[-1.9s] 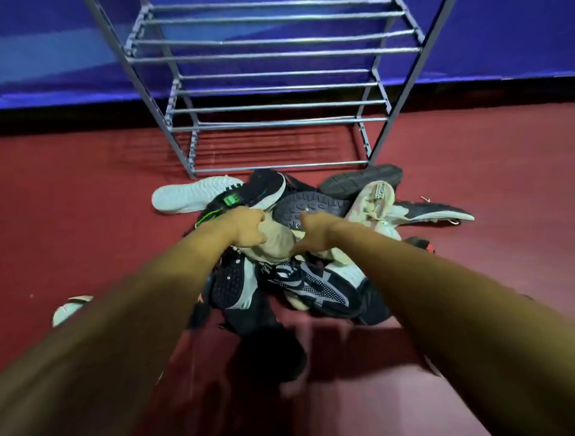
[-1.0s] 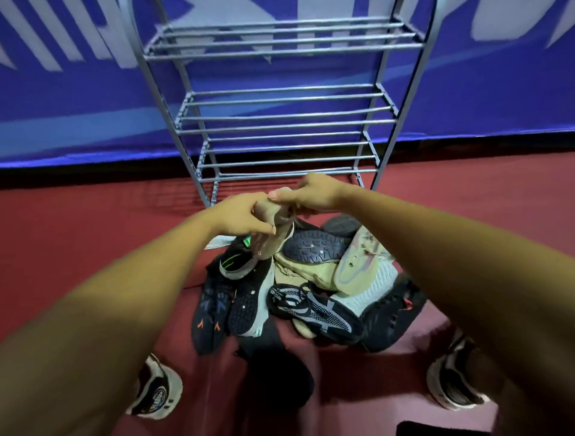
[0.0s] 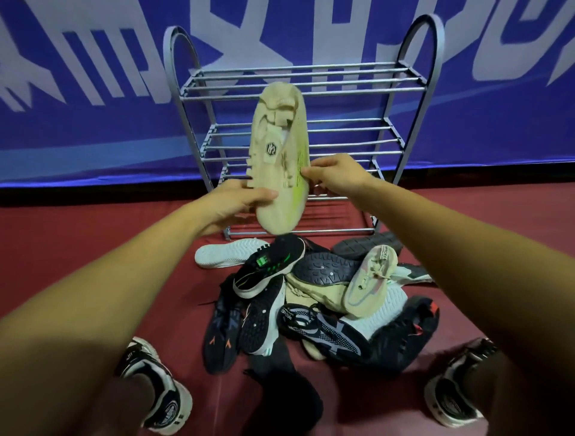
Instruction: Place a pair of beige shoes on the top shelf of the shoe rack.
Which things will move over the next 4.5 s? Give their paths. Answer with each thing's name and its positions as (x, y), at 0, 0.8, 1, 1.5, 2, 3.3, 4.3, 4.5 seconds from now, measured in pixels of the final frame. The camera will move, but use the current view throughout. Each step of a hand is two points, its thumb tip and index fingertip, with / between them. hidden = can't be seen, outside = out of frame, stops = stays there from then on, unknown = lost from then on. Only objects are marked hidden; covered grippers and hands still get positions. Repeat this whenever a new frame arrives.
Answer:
beige sneaker with round tongue logo: (279, 157) (240, 105) (232, 92) (219, 78) (206, 75) hidden hidden hidden
left hand: (279, 197)/(278, 194) (237, 136)/(235, 136) (225, 112)/(225, 120) (215, 106)/(214, 111) (201, 93)/(197, 95) (299, 293)/(295, 297) (302, 300)/(289, 300) (304, 301)/(287, 302)
right hand: (303, 169)/(301, 179) (257, 129)/(261, 131) (251, 111)/(249, 113) (236, 101)/(235, 98) (218, 89)/(220, 93) (312, 286)/(316, 291) (301, 297)/(317, 302) (301, 301)/(316, 306)

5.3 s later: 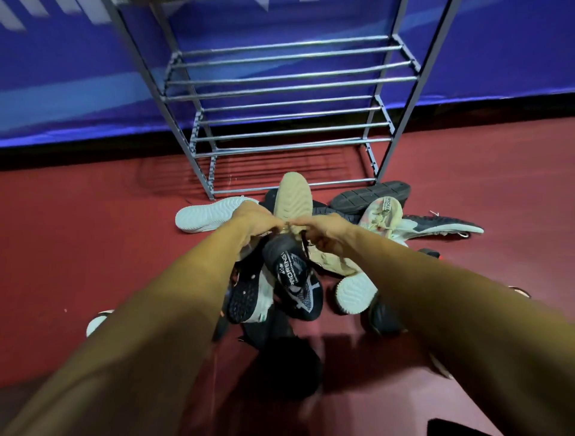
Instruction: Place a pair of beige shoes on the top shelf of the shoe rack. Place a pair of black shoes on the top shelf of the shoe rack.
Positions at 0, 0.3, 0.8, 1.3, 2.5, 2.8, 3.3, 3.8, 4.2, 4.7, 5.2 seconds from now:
beige sneaker with loose lace: (293, 202) (289, 189) (283, 132) (271, 89) outside outside outside outside outside stops
black sneaker with white mesh pattern: (293, 274) (293, 274) (293, 274) (293, 274) (293, 274) (293, 274) (293, 274) (293, 274) (293, 274) (293, 274) (288, 251)
left hand: (283, 230)/(276, 230) (290, 180)/(280, 186) (272, 98)/(272, 104) (257, 33)/(259, 48) outside/(233, 11) outside outside/(218, 5) outside/(217, 2) (232, 20)/(237, 34) (279, 214)/(270, 216) (271, 236)/(263, 222)
right hand: (286, 223)/(295, 229) (292, 171)/(296, 177) (277, 165)/(303, 145) (258, 149)/(302, 134) outside/(246, 2) outside outside/(243, 3) outside outside/(253, 21) (289, 177)/(296, 181) (288, 232)/(288, 227)

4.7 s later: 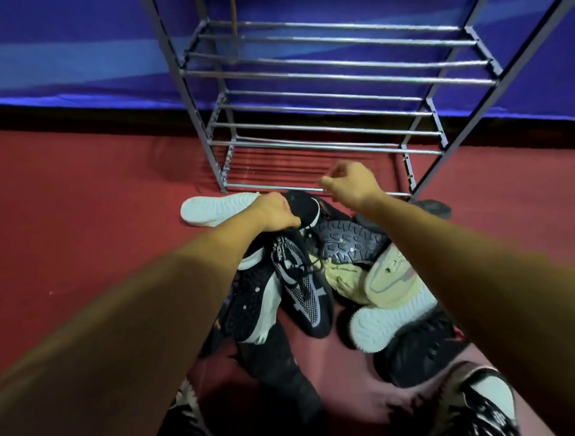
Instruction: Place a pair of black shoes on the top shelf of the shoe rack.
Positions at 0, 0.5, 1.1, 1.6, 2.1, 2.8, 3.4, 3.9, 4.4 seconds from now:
black sneaker with white mesh pattern: (301, 280) (303, 280) (310, 282) (305, 222) (325, 63) outside outside outside outside
left hand: (298, 223)/(286, 223) (284, 247)/(278, 227) (306, 243)/(291, 230) (293, 173)/(282, 180) (277, 39)/(280, 56) outside outside outside outside
right hand: (317, 181)/(324, 186) (305, 245)/(305, 237) (307, 244)/(310, 235) (314, 204)/(323, 208) (412, 27)/(402, 26) outside outside outside outside

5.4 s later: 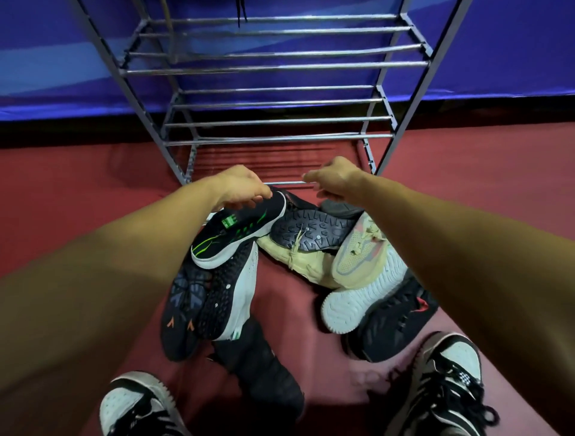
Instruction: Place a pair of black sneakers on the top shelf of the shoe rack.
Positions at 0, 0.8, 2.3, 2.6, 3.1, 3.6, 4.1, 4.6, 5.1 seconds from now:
black shoe with orange logo: (340, 208) (340, 208) (367, 187) (369, 189) (373, 187) (334, 170) (335, 128) (345, 36) outside
left hand: (270, 195)/(267, 196) (262, 207)/(256, 208) (297, 212)/(291, 210) (335, 215)/(327, 201) (348, 203)/(341, 201) (320, 156)/(311, 167) (321, 97)/(296, 110) (319, 117)/(311, 123) (352, 53)/(343, 68)
right hand: (301, 179)/(312, 189) (283, 190)/(292, 195) (333, 215)/(333, 208) (351, 210)/(350, 200) (359, 199)/(359, 189) (336, 161)/(340, 157) (343, 103)/(340, 101) outside/(383, 3) outside

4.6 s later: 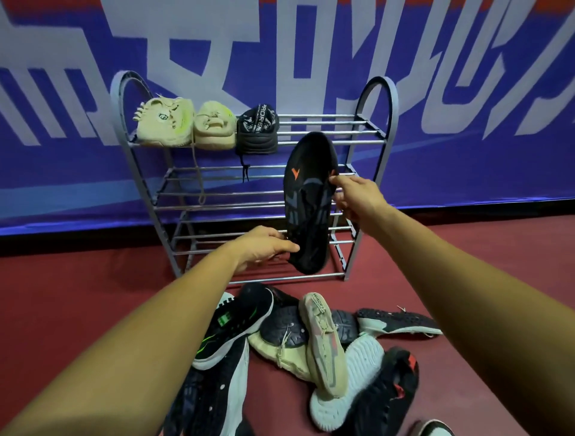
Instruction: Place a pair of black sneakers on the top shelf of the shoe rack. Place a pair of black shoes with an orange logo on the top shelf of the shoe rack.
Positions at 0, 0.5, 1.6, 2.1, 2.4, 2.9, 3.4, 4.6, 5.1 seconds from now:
black shoe with orange logo: (310, 202) (333, 165) (348, 131) (357, 129) (365, 128) stops
left hand: (298, 245)/(292, 246) (315, 211)/(310, 215) (347, 145)/(343, 160) (360, 144)/(358, 152) (367, 140)/(365, 148) (336, 171)/(335, 174) (280, 241)/(276, 240) (268, 278)/(266, 281) (269, 285)/(269, 286)
right hand: (332, 181)/(329, 186) (357, 150)/(357, 159) (361, 150)/(355, 163) (377, 138)/(368, 151) (385, 135)/(375, 147) (355, 169)/(351, 182) (281, 233)/(284, 240) (278, 277)/(289, 281) (279, 277)/(294, 284)

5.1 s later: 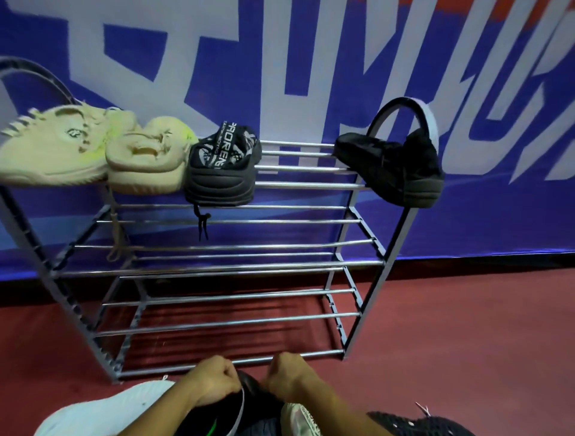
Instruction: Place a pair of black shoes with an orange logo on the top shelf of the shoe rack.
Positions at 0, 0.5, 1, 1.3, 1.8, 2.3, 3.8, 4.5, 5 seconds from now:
left hand: (238, 388)/(237, 391) (230, 403)/(229, 402) (227, 399)/(227, 386) (225, 399)/(225, 388) (220, 418)/(219, 407) (198, 431)/(196, 420) outside (205, 355)/(203, 375) (304, 304)/(308, 305)
right hand: (253, 380)/(276, 388) (266, 398)/(277, 401) (267, 398)/(275, 380) (271, 395)/(274, 385) (276, 415)/(278, 403) (236, 420)/(231, 412) outside outside (335, 369)/(342, 390)

